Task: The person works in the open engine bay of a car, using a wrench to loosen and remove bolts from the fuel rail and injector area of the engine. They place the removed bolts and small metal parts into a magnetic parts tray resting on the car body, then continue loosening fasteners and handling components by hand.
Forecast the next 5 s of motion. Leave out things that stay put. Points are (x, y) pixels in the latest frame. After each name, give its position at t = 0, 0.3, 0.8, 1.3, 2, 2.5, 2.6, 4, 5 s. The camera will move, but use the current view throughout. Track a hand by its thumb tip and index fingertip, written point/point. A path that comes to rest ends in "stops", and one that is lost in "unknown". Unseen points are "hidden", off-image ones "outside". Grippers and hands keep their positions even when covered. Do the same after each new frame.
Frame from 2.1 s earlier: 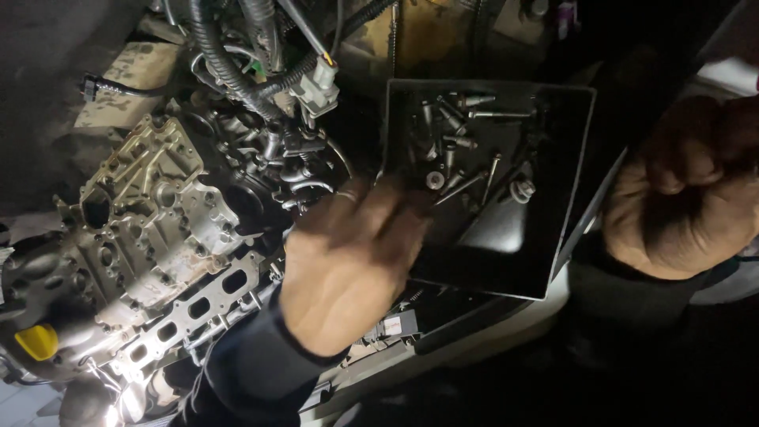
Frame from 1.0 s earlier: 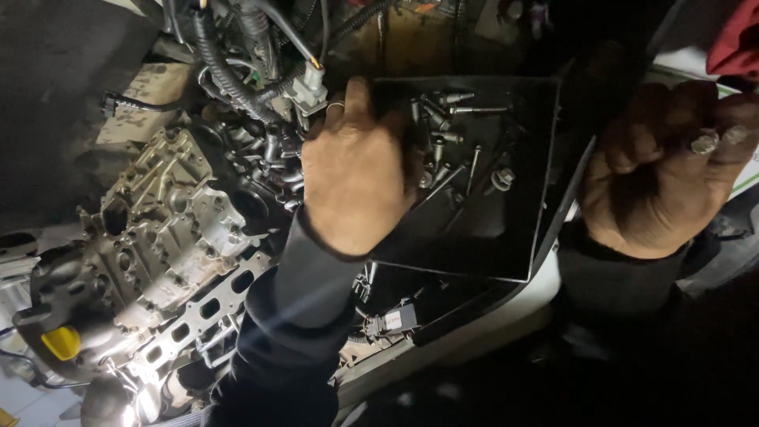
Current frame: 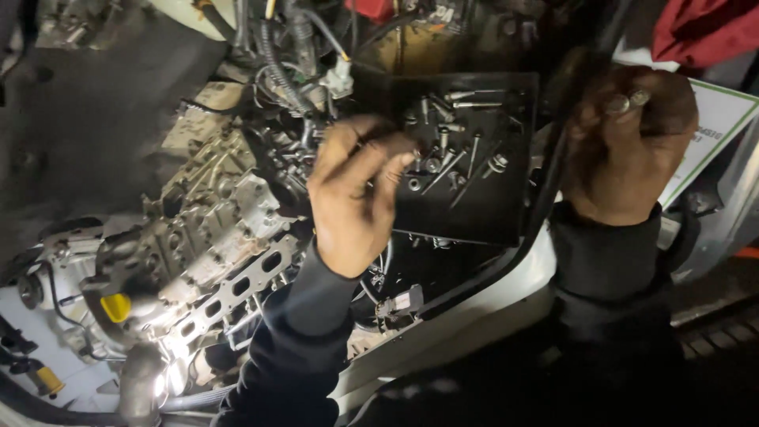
bunch of short silver flange bolts: (627, 102) (611, 115) (596, 157) (599, 158) (592, 137) (622, 149) (622, 148) (619, 174) (643, 178)
short silver bolt: (415, 155) (425, 184) (534, 189) (569, 177) (385, 141) hidden hidden hidden hidden
left hand: (406, 156)/(404, 145) (420, 183)/(417, 169) (514, 186)/(517, 172) (558, 174)/(562, 160) (383, 155)/(372, 151) (399, 160)/(392, 150) (397, 170)/(398, 156) (419, 193)/(439, 177) (403, 192)/(429, 175)
right hand: (622, 108)/(625, 106) (608, 120)/(611, 113) (602, 165)/(602, 149) (615, 163)/(595, 159) (586, 134)/(609, 132) (621, 152)/(629, 138) (622, 153)/(631, 138) (626, 175)/(634, 146) (651, 194)/(623, 176)

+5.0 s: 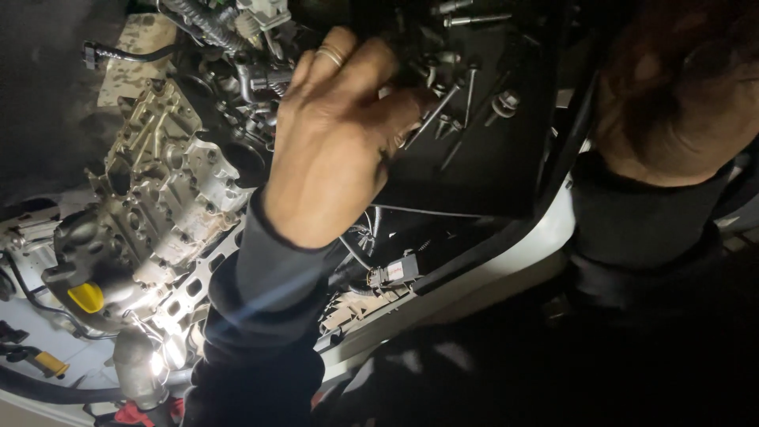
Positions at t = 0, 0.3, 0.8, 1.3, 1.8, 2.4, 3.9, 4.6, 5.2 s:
bunch of short silver flange bolts: (708, 57) (727, 54) outside (454, 399) outside outside outside (378, 404) (383, 367)
short silver bolt: hidden hidden (463, 212) outside outside outside outside (265, 383) hidden
left hand: (390, 130)/(425, 102) (431, 146)/(451, 125) (450, 214)/(438, 197) outside outside outside outside (272, 384)/(258, 386) (289, 267)/(288, 267)
right hand: (714, 78)/(680, 56) (715, 53)/(668, 38) outside (467, 399)/(449, 383) outside outside outside (376, 402)/(372, 395) (387, 364)/(381, 355)

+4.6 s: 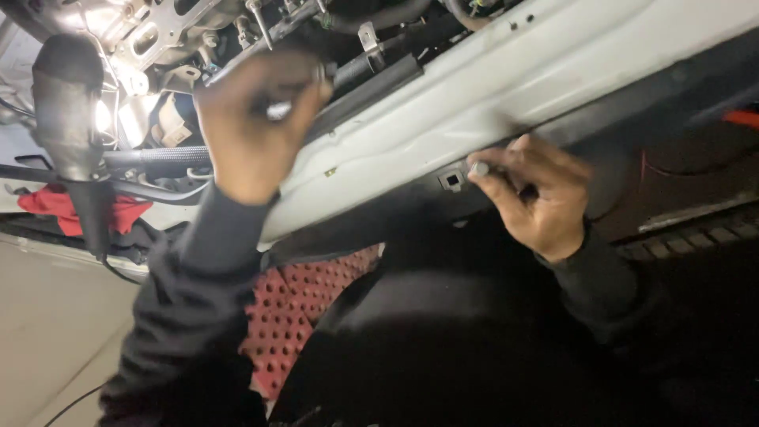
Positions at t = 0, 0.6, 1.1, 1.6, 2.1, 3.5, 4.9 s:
bunch of short silver flange bolts: (479, 170) (503, 120) (498, 123) (490, 123) (491, 122) (495, 127) (438, 205)
short silver bolt: (323, 74) hidden hidden hidden outside hidden hidden
left hand: (328, 88)/(312, 71) outside outside outside outside outside (425, 239)/(431, 204)
right hand: (473, 170)/(478, 153) (506, 120)/(510, 100) (499, 125)/(504, 100) (490, 132)/(498, 102) (491, 134)/(500, 102) (491, 133)/(502, 104) (443, 206)/(450, 193)

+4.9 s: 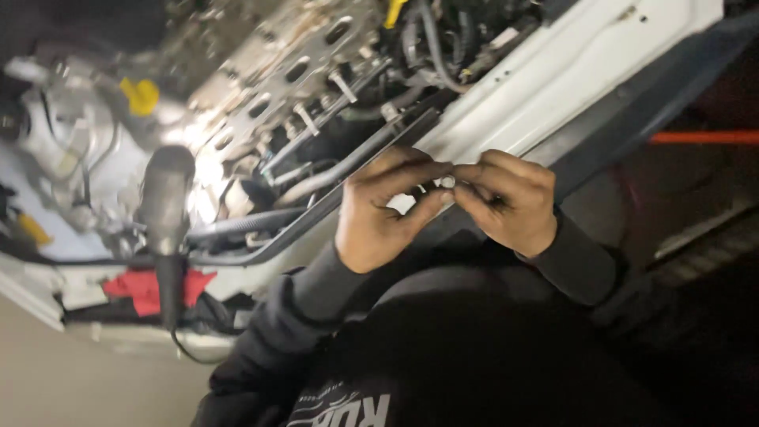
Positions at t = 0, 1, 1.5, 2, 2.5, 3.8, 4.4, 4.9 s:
bunch of short silver flange bolts: (448, 181) (401, 213) (400, 215) (395, 210) (393, 214) (407, 210) (400, 200) (397, 197)
short silver bolt: hidden (377, 232) (376, 224) (368, 219) (365, 225) hidden (367, 220) (389, 209)
left hand: (444, 196)/(443, 167) (377, 242)/(369, 224) (379, 238)/(370, 220) (357, 228)/(359, 206) (354, 234)/(355, 209) (384, 234)/(364, 212) (375, 230)/(359, 209) (389, 217)/(382, 201)
right hand: (451, 183)/(454, 170) (411, 205)/(401, 202) (405, 211)/(400, 203) (403, 217)/(399, 203) (401, 222)/(400, 208) (416, 199)/(393, 200) (438, 163)/(381, 174) (482, 148)/(375, 173)

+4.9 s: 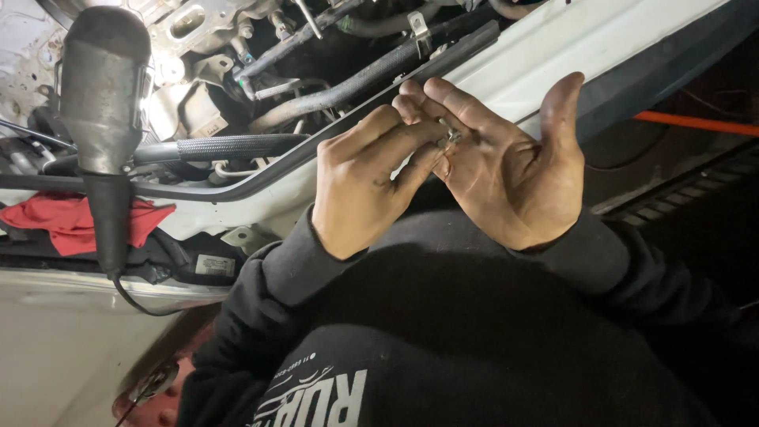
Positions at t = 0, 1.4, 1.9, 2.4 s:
bunch of short silver flange bolts: (449, 130) outside hidden hidden
left hand: (439, 153)/(438, 130) outside outside outside
right hand: (576, 81)/(431, 94) outside unknown

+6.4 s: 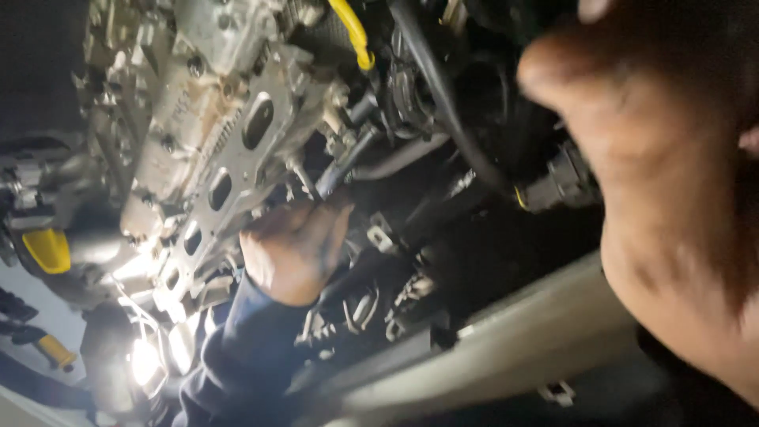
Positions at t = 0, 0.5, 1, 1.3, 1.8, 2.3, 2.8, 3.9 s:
left hand: (346, 208)/(340, 198) (342, 217)/(339, 206) (331, 241)/(320, 229) (323, 416)/(308, 401) outside outside outside (359, 309)/(362, 295)

